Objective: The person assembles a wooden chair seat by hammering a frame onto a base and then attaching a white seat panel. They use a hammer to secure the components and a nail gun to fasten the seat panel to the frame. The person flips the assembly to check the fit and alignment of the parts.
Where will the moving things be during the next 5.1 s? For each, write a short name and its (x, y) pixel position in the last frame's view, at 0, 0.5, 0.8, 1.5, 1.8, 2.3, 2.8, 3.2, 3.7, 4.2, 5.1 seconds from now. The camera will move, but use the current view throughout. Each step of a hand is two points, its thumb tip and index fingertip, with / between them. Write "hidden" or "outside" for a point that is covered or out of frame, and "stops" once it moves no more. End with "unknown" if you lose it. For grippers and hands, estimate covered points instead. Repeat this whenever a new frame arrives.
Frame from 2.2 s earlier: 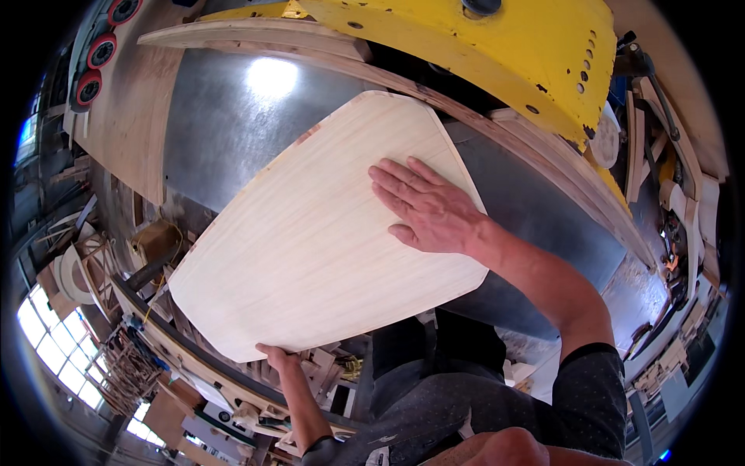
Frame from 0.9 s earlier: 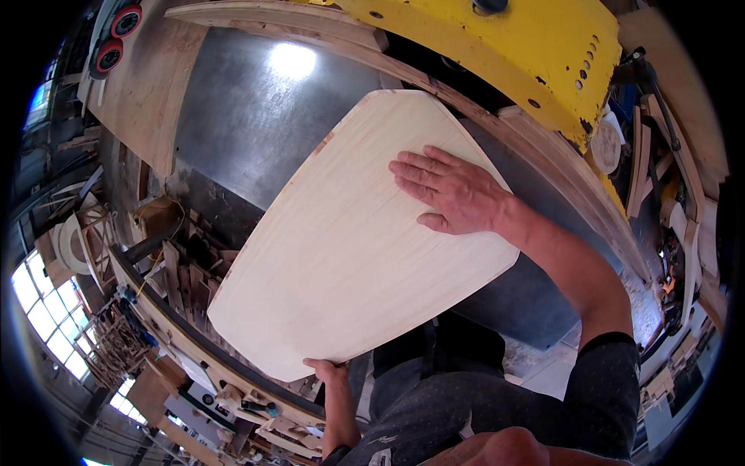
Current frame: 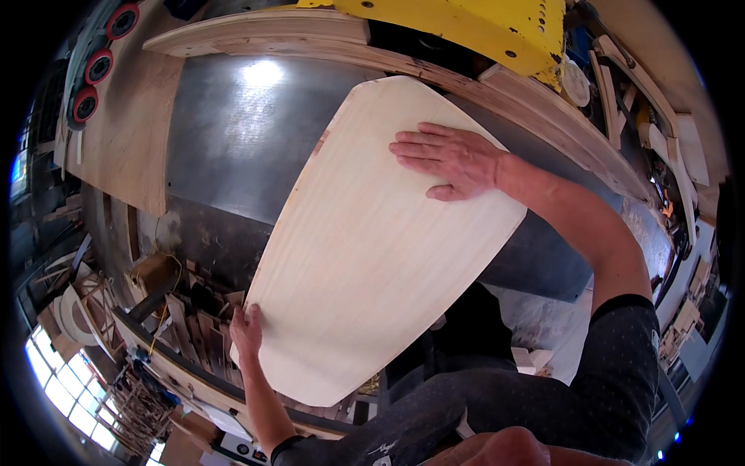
pale wooden seat panel with clipped corners: (370, 242) (368, 240) (368, 236) (391, 241) (391, 240) (379, 236) (362, 233) (340, 229) (320, 226) (328, 233) (365, 253)
left hand: (252, 306)/(240, 305) (235, 287)/(231, 300) (234, 286)/(231, 296) (270, 315)/(268, 326) (273, 319)/(272, 332) (272, 325)/(275, 332) (260, 322)/(267, 333) (242, 316)/(250, 326) (226, 309)/(236, 321) (245, 325)/(255, 329) (300, 354)/(311, 357)
right hand: (433, 189)/(403, 156) (430, 199)/(405, 160) (428, 201)/(404, 161) (445, 194)/(414, 161) (450, 209)/(435, 177) (455, 221)/(441, 189) (430, 204)/(413, 173) (401, 197)/(383, 166) (373, 187)/(358, 156) (376, 189)/(356, 160) (403, 187)/(377, 162)

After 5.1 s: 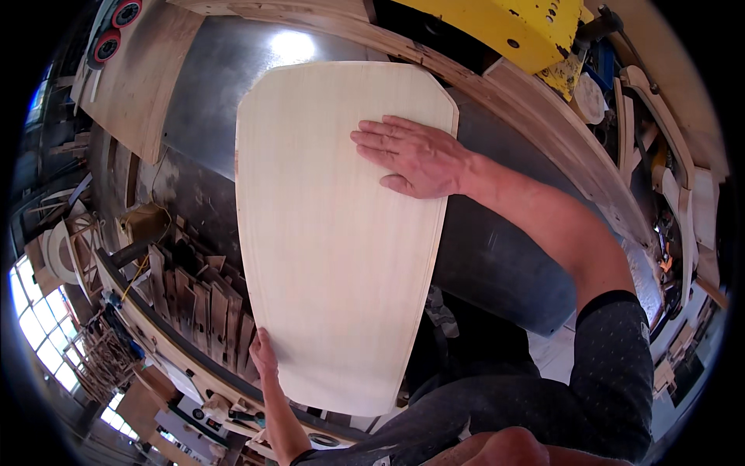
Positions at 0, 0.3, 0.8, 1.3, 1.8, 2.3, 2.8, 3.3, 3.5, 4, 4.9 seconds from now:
pale wooden seat panel with clipped corners: (339, 239) (345, 240) (354, 243) (359, 247) (343, 269) (335, 285) (390, 304) (424, 305) (412, 302) (382, 276) (364, 231)
left hand: (259, 328)/(270, 334) (271, 335)/(284, 343) (283, 344)/(294, 347) (293, 348)/(305, 349) (279, 342)/(291, 348) (269, 314)/(283, 320) (356, 353)/(361, 356) (353, 235)/(328, 199) (395, 204)/(377, 159) (385, 170)/(378, 122) (380, 147)/(379, 95)

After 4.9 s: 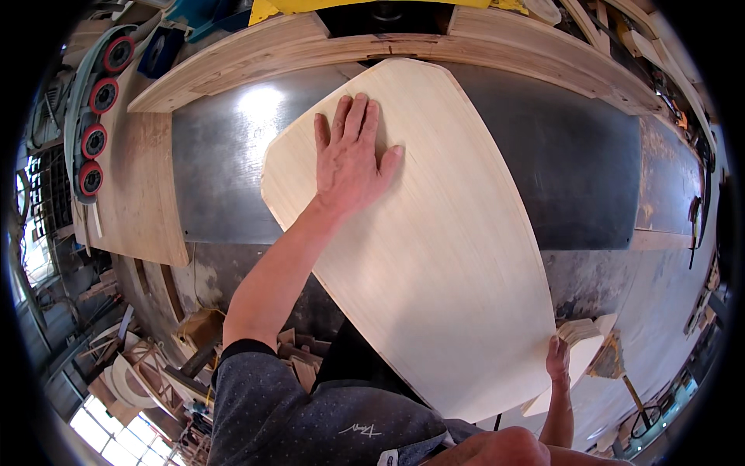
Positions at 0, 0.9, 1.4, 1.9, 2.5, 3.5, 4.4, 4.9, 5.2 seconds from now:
right hand: (552, 337)/(550, 342) (560, 332)/(556, 343) (566, 327)/(562, 339) (572, 323)/(569, 335) (580, 314)/(579, 328) (587, 307)/(587, 321) (588, 304)/(588, 319) (586, 305)/(586, 320) (583, 306)/(581, 318)

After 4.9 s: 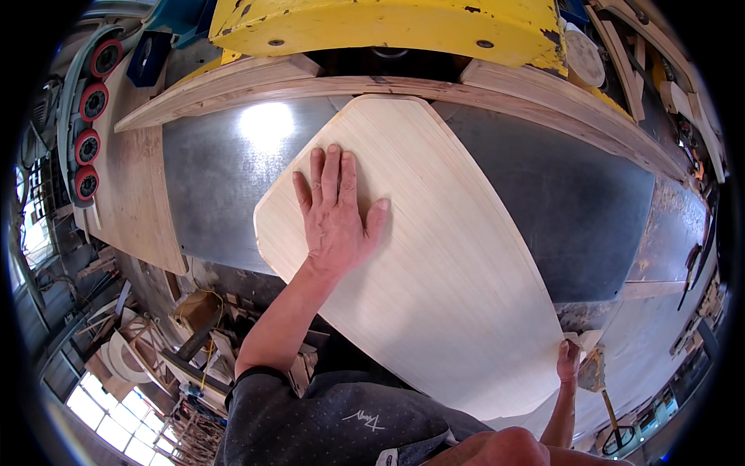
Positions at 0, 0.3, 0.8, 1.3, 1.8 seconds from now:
right hand: (565, 341)/(563, 352) (562, 340)/(559, 349) (565, 337)/(564, 348) (569, 331)/(569, 342) (578, 323)/(580, 332)

